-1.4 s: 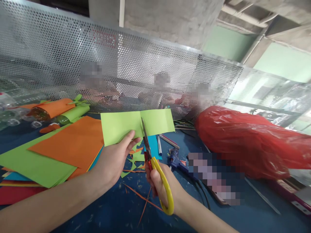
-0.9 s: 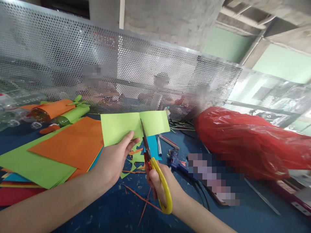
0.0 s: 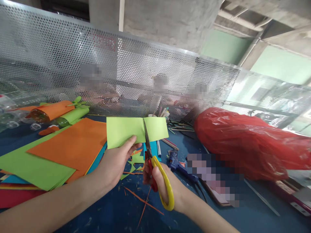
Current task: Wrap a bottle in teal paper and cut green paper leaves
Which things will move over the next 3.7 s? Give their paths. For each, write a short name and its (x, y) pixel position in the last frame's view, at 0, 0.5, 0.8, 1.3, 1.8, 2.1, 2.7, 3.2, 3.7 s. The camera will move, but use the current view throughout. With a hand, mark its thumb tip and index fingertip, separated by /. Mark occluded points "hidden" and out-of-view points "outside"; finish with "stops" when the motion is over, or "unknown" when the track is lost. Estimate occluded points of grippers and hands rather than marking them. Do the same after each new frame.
right hand: (151, 167)/(147, 176) (153, 166)/(146, 173) (154, 167)/(148, 174) (154, 166)/(149, 173) (154, 167)/(149, 174) (153, 165)/(148, 174) (151, 165)/(151, 175) (149, 164)/(148, 174) (147, 161)/(146, 171)

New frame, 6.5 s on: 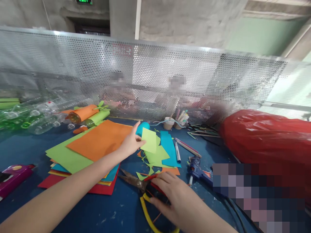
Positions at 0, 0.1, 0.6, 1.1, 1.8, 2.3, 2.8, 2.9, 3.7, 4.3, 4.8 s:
scissors with red and yellow handles: (147, 192) (150, 193) (154, 196) (154, 196) (154, 196) (154, 196) (154, 196) (157, 195) (173, 204) (167, 182) (167, 182)
light green paper piece: (149, 140) (150, 141) (160, 150) (154, 156) (154, 154) (154, 154) (162, 149) (171, 142) (177, 139) (148, 170) (138, 174)
left hand: (145, 142)/(142, 124) (146, 143)/(146, 126) (156, 150)/(152, 141) (153, 163)/(155, 155) (154, 168)/(153, 156) (155, 170)/(154, 160) (155, 176)/(153, 159) (159, 195)/(159, 171) (171, 211)/(181, 202) (142, 188)/(146, 189) (134, 194)/(139, 199)
right hand: (153, 197)/(148, 188) (155, 186)/(152, 185) (164, 165)/(164, 158) (156, 173)/(160, 171) (157, 171)/(160, 172) (157, 170)/(161, 169) (164, 163)/(163, 162) (171, 157)/(170, 155) (177, 152)/(177, 151) (153, 186)/(152, 185) (147, 198)/(145, 197)

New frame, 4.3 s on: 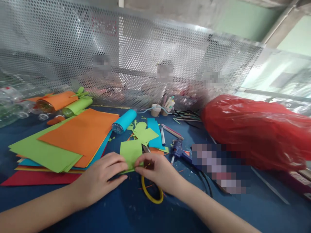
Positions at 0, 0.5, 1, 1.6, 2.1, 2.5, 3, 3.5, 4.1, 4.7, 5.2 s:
light green paper piece: (131, 154) (122, 159) (121, 160) (124, 164) (124, 164) (124, 164) stops
left hand: (125, 172)/(129, 172) (118, 178)/(122, 182) (116, 179)/(122, 185) (117, 181)/(120, 185) (117, 180)/(120, 184) (118, 179)/(122, 182) (120, 180)/(123, 183) (119, 180)/(122, 185) (120, 180)/(119, 184) (118, 181)/(119, 186) (116, 181)/(121, 186)
right hand: (136, 168)/(135, 167) (132, 179)/(129, 179) (131, 179)/(130, 182) (129, 180)/(131, 180) (129, 178)/(128, 181) (130, 176)/(128, 182) (128, 179)/(127, 182) (127, 180)/(129, 184) (130, 180)/(133, 184) (131, 180)/(132, 180) (130, 180)/(130, 184)

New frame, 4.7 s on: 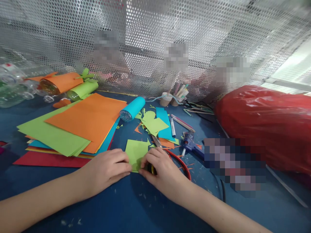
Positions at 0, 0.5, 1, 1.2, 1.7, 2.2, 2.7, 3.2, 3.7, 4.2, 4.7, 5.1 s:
right hand: (141, 169)/(143, 169) (141, 170)/(141, 174) (142, 170)/(142, 174) (142, 169)/(142, 173) (141, 170)/(142, 174) (141, 170)/(143, 174) (143, 165)/(144, 171) (144, 167)/(145, 172) (146, 166)/(142, 172) (140, 168)/(142, 172) (139, 170)/(141, 174) (140, 172)/(141, 176)

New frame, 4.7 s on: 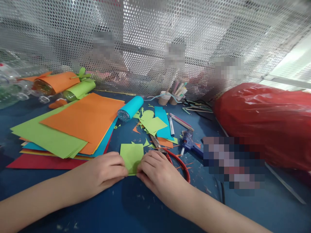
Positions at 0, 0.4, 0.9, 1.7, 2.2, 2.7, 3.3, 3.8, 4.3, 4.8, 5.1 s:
left hand: (125, 173)/(127, 179) (124, 174)/(128, 178) (123, 172)/(128, 177) (125, 172)/(128, 177) (125, 172)/(129, 175) (125, 171)/(128, 176) (124, 170)/(129, 173) (124, 171)/(129, 174) (124, 171)/(129, 172) (124, 168)/(128, 173) (124, 168)/(131, 171)
right hand: (137, 171)/(139, 175) (138, 173)/(139, 176) (139, 172)/(139, 176) (140, 172)/(140, 174) (139, 171)/(141, 174) (143, 164)/(142, 165) (139, 169)/(139, 172) (141, 170)/(139, 172) (141, 168)/(139, 171) stops

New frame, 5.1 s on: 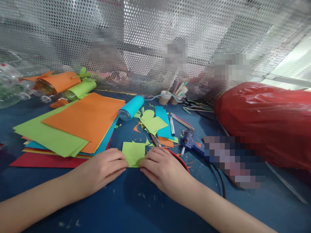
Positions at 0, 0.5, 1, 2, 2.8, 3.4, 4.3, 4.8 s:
left hand: (125, 166)/(132, 170) (121, 165)/(130, 169) (125, 165)/(131, 167) (123, 169)/(128, 173) (124, 167)/(130, 170) (123, 166)/(130, 167) (121, 163)/(130, 164) (120, 163)/(130, 162)

